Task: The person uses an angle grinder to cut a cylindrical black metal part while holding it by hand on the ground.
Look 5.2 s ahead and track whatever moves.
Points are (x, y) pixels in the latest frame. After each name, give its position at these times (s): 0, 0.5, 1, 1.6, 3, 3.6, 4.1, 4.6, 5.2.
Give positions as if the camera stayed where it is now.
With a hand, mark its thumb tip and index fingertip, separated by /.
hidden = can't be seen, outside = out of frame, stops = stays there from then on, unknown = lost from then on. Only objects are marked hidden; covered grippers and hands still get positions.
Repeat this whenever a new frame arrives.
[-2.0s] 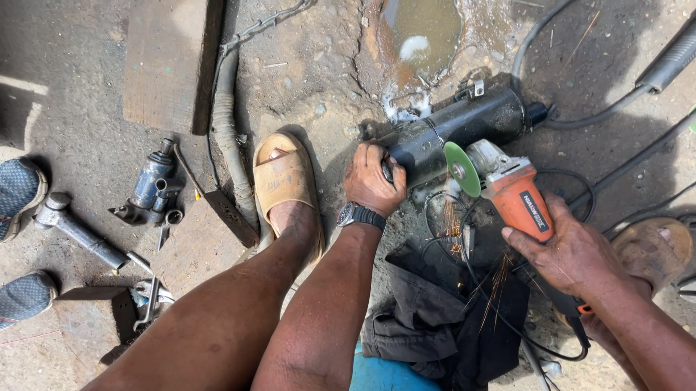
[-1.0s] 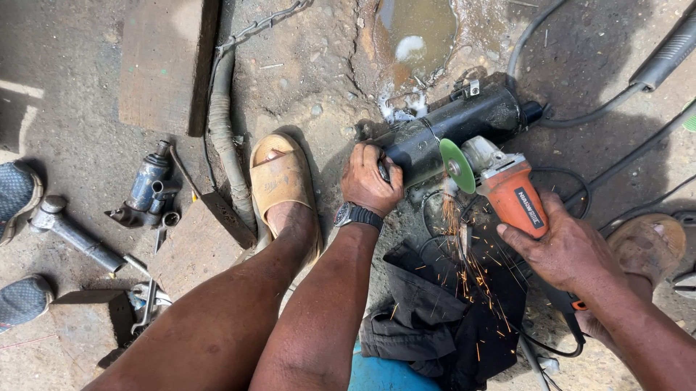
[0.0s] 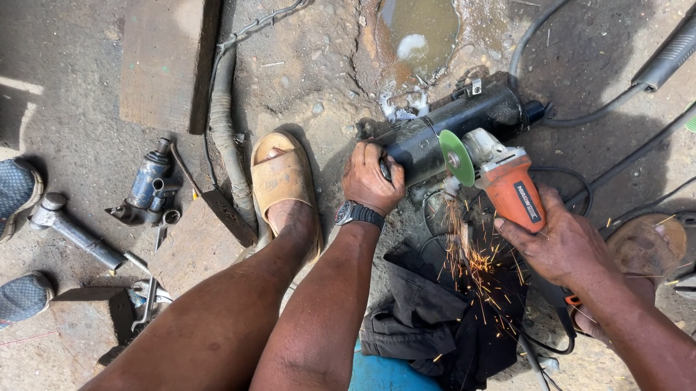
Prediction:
orange angle grinder with green disc: (511, 192) (503, 178) (509, 203) (538, 199) (478, 98) (473, 69) (475, 63) (473, 39) (474, 54)
black metal cylinder with white label: (452, 130) (454, 128) (455, 129) (447, 90) (402, 4) (402, 7) (401, 7) (396, 5) (402, 13)
left hand: (390, 162)/(381, 156) (391, 160)/(382, 156) (392, 160)/(383, 154) (355, 85)/(365, 94) outside (329, 21)/(336, 4) outside outside (341, 24)/(324, 12)
right hand: (499, 222)/(532, 188) (489, 211)/(518, 178) (498, 235)/(534, 191) (524, 228)/(549, 193) (462, 127)/(486, 92) (460, 106)/(486, 63) (462, 99)/(488, 54) (461, 78)/(486, 31) (461, 94)/(487, 45)

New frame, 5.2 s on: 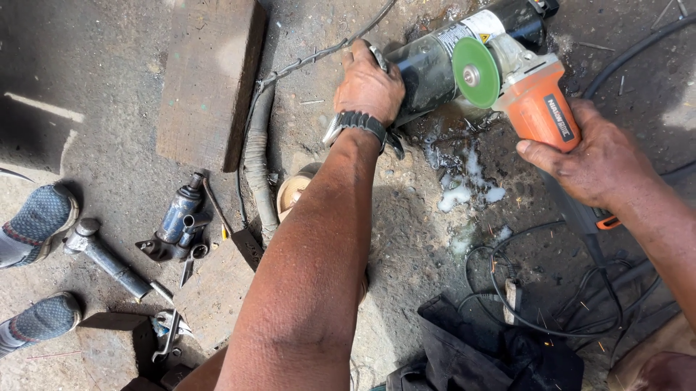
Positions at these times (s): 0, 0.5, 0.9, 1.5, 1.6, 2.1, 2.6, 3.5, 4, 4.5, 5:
orange angle grinder with green disc: (539, 110) (652, 108) (561, 131) (543, 140) (542, 137) (544, 141) (544, 141) (545, 138) (542, 132) stops
left hand: (389, 68)/(371, 54) (399, 101)/(376, 89) (391, 104)/(372, 98) (400, 107)/(375, 93) stops
right hand: (523, 154)/(553, 98) (631, 162)/(679, 86) (550, 176)/(589, 117) (532, 183)/(564, 124) (533, 182)/(566, 121) (531, 182)/(569, 122) (532, 180)/(570, 123) (534, 177)/(565, 126) (530, 174)/(565, 113) (530, 172)/(564, 113) (529, 171)/(564, 122)

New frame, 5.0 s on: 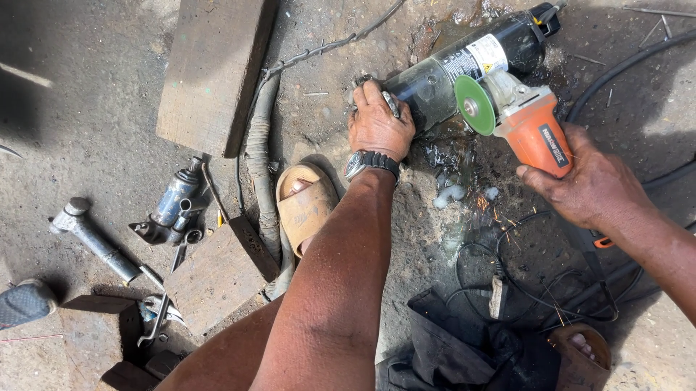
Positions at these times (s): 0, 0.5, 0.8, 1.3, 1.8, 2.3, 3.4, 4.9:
orange angle grinder with green disc: (535, 135) (534, 137) (534, 131) (533, 135) (533, 137) (532, 139) (526, 176) (539, 118)
right hand: (522, 173)/(556, 129) (523, 175)/(555, 133) (521, 168)/(553, 125) (521, 172)/(553, 134) (520, 174)/(551, 133) (518, 174)/(550, 132) (519, 206)/(544, 174) (527, 158)/(558, 106)

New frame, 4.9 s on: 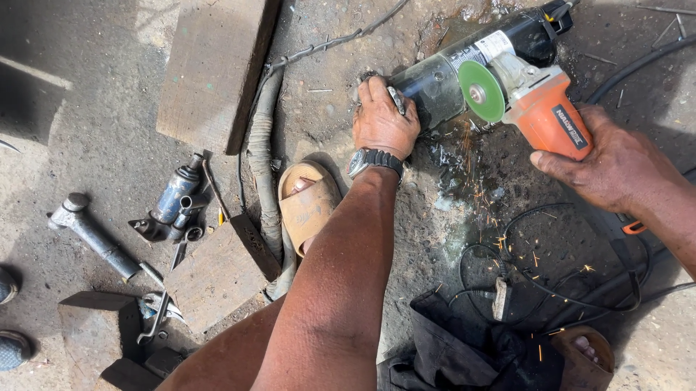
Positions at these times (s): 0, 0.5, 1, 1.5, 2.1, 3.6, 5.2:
orange angle grinder with green disc: (548, 118) (547, 119) (545, 118) (544, 125) (541, 114) (537, 105) hidden
black metal cylinder with white label: (468, 67) (467, 67) (467, 66) (468, 67) (466, 67) (463, 72) (432, 132)
left hand: (409, 101)/(385, 87) (408, 101)/(385, 86) (410, 100)/(386, 87) (408, 99)/(385, 86) (408, 101)/(385, 86) (406, 100)/(385, 87) (373, 190)/(351, 182)
right hand: (536, 160)/(568, 107) (535, 160)/(565, 115) (532, 161)/(566, 111) (531, 167)/(567, 120) (526, 155)/(562, 112) (520, 145)/(556, 104) unknown

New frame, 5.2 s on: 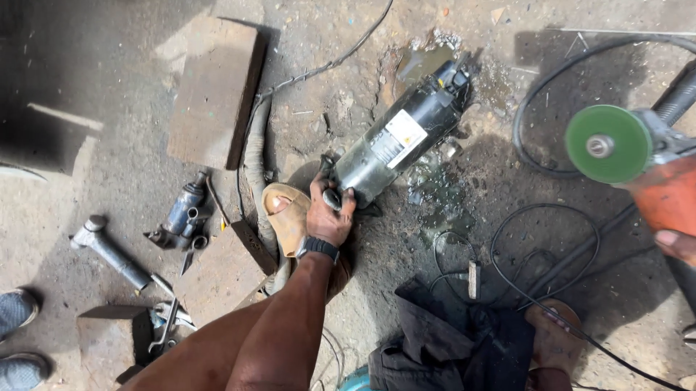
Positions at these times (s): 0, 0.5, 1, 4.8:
black metal cylinder with white label: (396, 140) (397, 136) (387, 165) (433, 175)
left hand: (352, 193)/(333, 188) (356, 206)/(335, 184) (346, 224)/(327, 203) (375, 216)/(356, 211)

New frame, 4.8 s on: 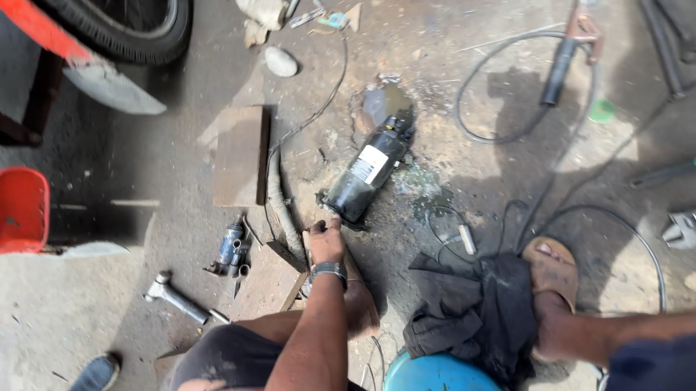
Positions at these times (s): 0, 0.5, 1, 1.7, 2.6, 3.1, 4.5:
black metal cylinder with white label: (369, 169) (340, 180) (332, 185) (363, 195) (374, 217) (358, 212) (363, 195)
left hand: (336, 217)/(324, 224) (314, 227)/(313, 227) (299, 226)/(304, 226) (305, 218)/(275, 234) (318, 215)/(315, 223) (298, 213)/(299, 221) (297, 213)/(297, 228)

